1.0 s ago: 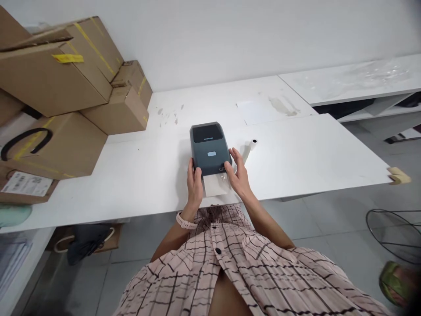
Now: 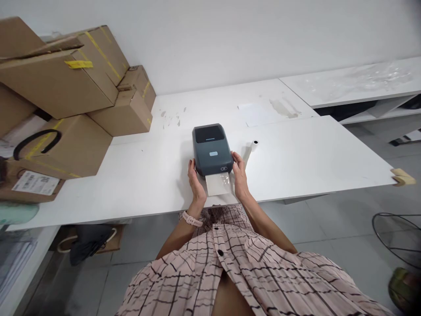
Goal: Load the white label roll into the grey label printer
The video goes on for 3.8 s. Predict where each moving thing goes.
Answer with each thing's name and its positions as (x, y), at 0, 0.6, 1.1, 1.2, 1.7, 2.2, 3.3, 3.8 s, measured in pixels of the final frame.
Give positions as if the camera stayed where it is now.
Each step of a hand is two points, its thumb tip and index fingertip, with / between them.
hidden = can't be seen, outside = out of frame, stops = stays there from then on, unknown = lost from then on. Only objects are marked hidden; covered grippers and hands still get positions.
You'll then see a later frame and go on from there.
grey label printer: (212, 151) (210, 141) (209, 135) stops
wide white label roll: hidden (210, 148) (209, 147) (210, 147) (228, 134) (236, 134) stops
narrow white paper roll: (255, 145) (255, 145) (255, 145) (255, 145) (255, 145) hidden (209, 150) (209, 154)
left hand: (191, 168)/(193, 159) (197, 152)/(193, 146) (197, 153)/(198, 151) (196, 153)/(198, 152) (197, 153)/(198, 148) (197, 153)/(198, 149) (199, 152)/(198, 147) (202, 151)/(198, 148)
right hand: (234, 164)/(234, 153) (210, 109)/(227, 81) (202, 141)/(193, 127) (206, 154)/(196, 138) (228, 145)/(215, 114) (232, 137)/(232, 120) (209, 152)/(201, 147) (212, 172)/(206, 166)

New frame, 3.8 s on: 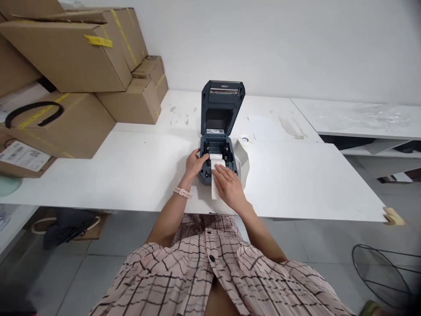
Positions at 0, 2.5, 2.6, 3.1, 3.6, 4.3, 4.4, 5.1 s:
grey label printer: (219, 139) hidden (219, 155) (221, 154) (222, 154) (218, 139) stops
left hand: (208, 154)/(204, 150) (213, 185)/(207, 194) (219, 186)/(209, 193) (208, 184)/(204, 193) (201, 165)/(199, 154) (211, 154)/(204, 138) (210, 155)/(202, 138) (204, 157)/(200, 139)

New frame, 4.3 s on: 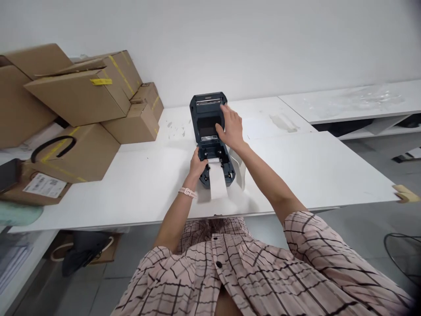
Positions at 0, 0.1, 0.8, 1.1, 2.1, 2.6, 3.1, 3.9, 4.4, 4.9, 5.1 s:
wide white label roll: (239, 143) (239, 143) (239, 143) (239, 143) (240, 144) (214, 153) (213, 157) stops
narrow white paper roll: (213, 162) (213, 162) (215, 161) (279, 170) (251, 155) stops
left hand: (208, 160)/(200, 146) (207, 160)/(198, 146) (202, 163)/(196, 147) (202, 163)/(197, 148) (203, 163)/(198, 147) (204, 162)/(196, 147) (203, 163)/(197, 148) (210, 164)/(202, 155) (210, 165)/(200, 154) (212, 172)/(194, 164) (213, 177)/(193, 168)
right hand: (215, 125)/(217, 110) (216, 132)/(210, 125) (221, 163)/(208, 153) (278, 174)/(267, 157) (237, 146)/(235, 137) (211, 163)/(206, 150) (209, 170)/(204, 161) (210, 184)/(206, 173) (208, 189)/(206, 176) (228, 91)/(220, 90) (231, 109)/(221, 105)

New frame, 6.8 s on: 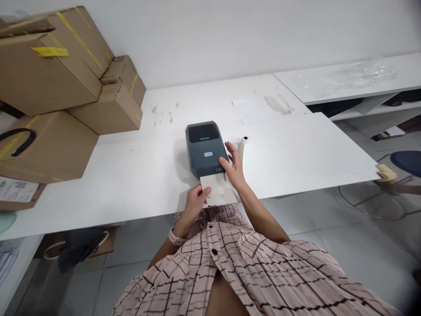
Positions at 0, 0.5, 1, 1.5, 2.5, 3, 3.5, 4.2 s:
grey label printer: (207, 150) (204, 149) (206, 150) (205, 145) (204, 131) stops
wide white label roll: (203, 146) (203, 146) (203, 146) (203, 146) (203, 144) (230, 121) (227, 129) (227, 129)
narrow white paper roll: (244, 141) (244, 141) (244, 141) (244, 141) (244, 141) (244, 141) (244, 141) (206, 142)
left hand: (212, 186)/(208, 195) (195, 167)/(187, 158) (189, 167)/(186, 157) (180, 141)/(180, 129) (192, 153)/(192, 150) stops
right hand: (220, 157)/(225, 142) (203, 166)/(202, 157) (226, 160)/(228, 147) (227, 124)/(223, 112) (203, 154)/(190, 138) (232, 127)/(227, 110) (245, 133)/(243, 119) (207, 145)/(200, 138)

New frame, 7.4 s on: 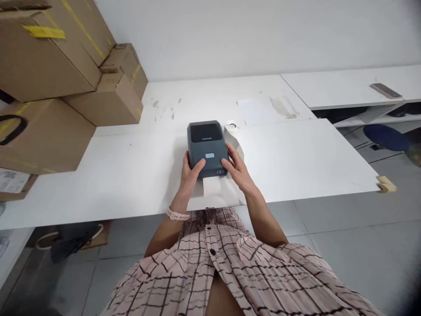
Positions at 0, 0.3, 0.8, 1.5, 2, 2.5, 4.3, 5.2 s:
grey label printer: (207, 149) (208, 149) (209, 152) (208, 153) (206, 135) (204, 131) stops
wide white label roll: (232, 130) (232, 130) (232, 130) (232, 130) (232, 130) (232, 130) hidden (203, 148)
narrow white paper roll: (206, 153) (206, 153) (206, 153) (206, 153) (206, 153) (205, 151) hidden (245, 149)
left hand: (204, 160)/(192, 148) (205, 160)/(195, 148) (217, 185)/(212, 193) (195, 169)/(188, 156) (197, 149)/(186, 136) (197, 152)/(191, 141) (191, 152)/(186, 140) (191, 152)/(189, 140)
right hand: (223, 160)/(225, 143) (224, 159)/(228, 143) (223, 159)/(228, 145) (221, 169)/(226, 152) (216, 104)/(230, 79) (207, 148)/(203, 147) unknown

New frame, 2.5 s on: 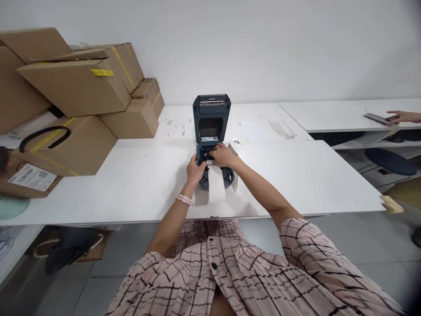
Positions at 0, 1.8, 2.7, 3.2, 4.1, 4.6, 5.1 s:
grey label printer: (212, 144) (214, 143) (211, 144) (212, 144) (213, 143) (214, 152) (215, 163)
wide white label roll: (236, 145) hidden (211, 158) (212, 158) (212, 158) (212, 158) hidden
narrow white paper roll: (212, 162) hidden (248, 162) stops
left hand: (205, 163)/(199, 154) (199, 163)/(196, 152) (200, 163)/(198, 152) (200, 162)/(197, 152) (215, 182)/(222, 175) (215, 198)/(219, 191) (205, 169)/(198, 162)

